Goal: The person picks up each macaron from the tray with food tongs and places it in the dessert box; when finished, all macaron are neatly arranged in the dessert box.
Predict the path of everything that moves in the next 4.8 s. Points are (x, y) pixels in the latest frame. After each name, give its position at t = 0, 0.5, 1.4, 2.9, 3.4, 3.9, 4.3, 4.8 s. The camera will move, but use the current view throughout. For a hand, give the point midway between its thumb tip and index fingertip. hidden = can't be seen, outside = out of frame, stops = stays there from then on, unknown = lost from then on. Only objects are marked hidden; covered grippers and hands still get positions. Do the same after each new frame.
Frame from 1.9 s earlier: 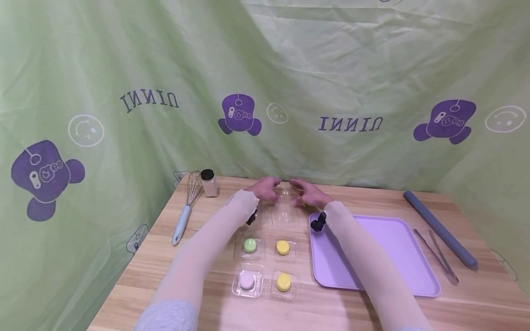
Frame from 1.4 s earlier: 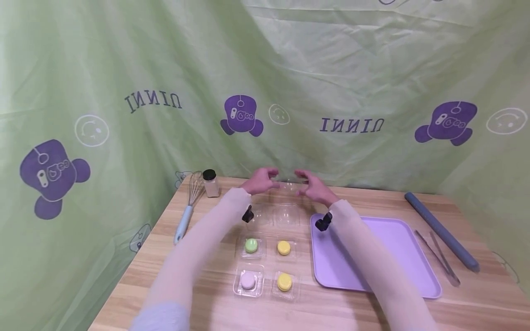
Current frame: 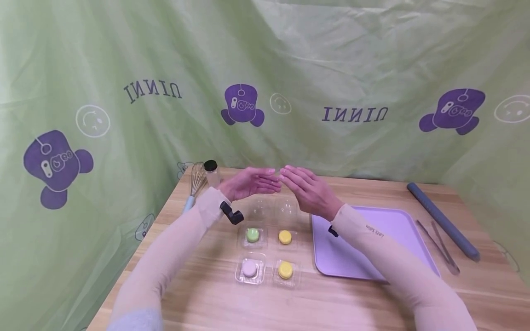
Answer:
clear plastic dome lid: (280, 180) (278, 180) (287, 215) (287, 235) stops
left hand: (277, 176) (274, 177) (286, 215) (286, 239) (286, 240) (286, 238) (281, 225) (247, 178)
right hand: (289, 181) (296, 171) (293, 217) (293, 238) (293, 238) (294, 238) (295, 231) (294, 178)

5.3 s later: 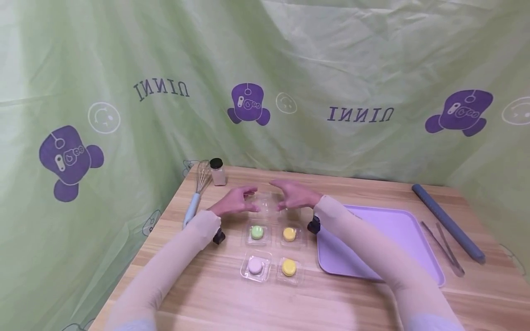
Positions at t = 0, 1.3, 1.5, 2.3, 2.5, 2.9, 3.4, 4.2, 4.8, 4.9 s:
clear plastic dome lid: (264, 204) (264, 199) (263, 196) (268, 187) (268, 187) (265, 186) (262, 182) (265, 216) (258, 254) (258, 256)
left hand: (258, 199) (259, 201) (259, 195) (262, 184) (262, 185) (260, 186) (258, 182) (260, 219) (254, 255) (254, 258)
right hand: (273, 196) (268, 198) (268, 194) (278, 182) (278, 183) (276, 186) (273, 184) (274, 219) (264, 258) (263, 260)

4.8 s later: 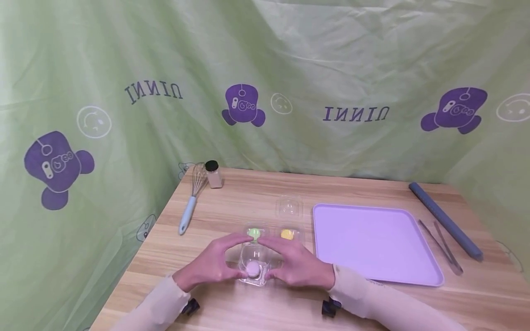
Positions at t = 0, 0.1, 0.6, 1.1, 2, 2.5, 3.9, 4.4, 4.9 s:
left hand: (251, 259) (251, 261) (247, 263) (246, 267) (246, 270) (246, 270) (244, 176) (266, 157) (283, 184)
right hand: (261, 262) (261, 264) (257, 266) (257, 269) (255, 274) (255, 273) (282, 174) (311, 152) (314, 175)

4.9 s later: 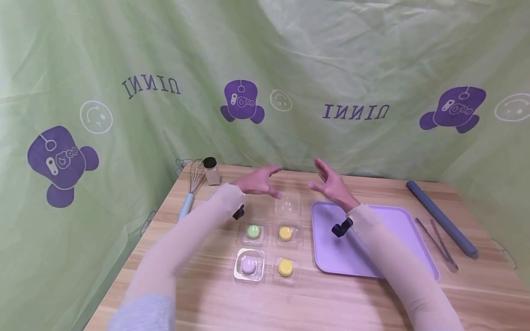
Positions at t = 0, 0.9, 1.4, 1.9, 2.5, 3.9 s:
clear plastic dome lid: (288, 205) (289, 203) (288, 200) (289, 190) (292, 176) (278, 173)
left hand: (282, 182) (284, 203) (284, 200) (284, 188) (279, 173) (275, 172)
right hand: (313, 173) (296, 204) (295, 200) (298, 190) (304, 177) (300, 176)

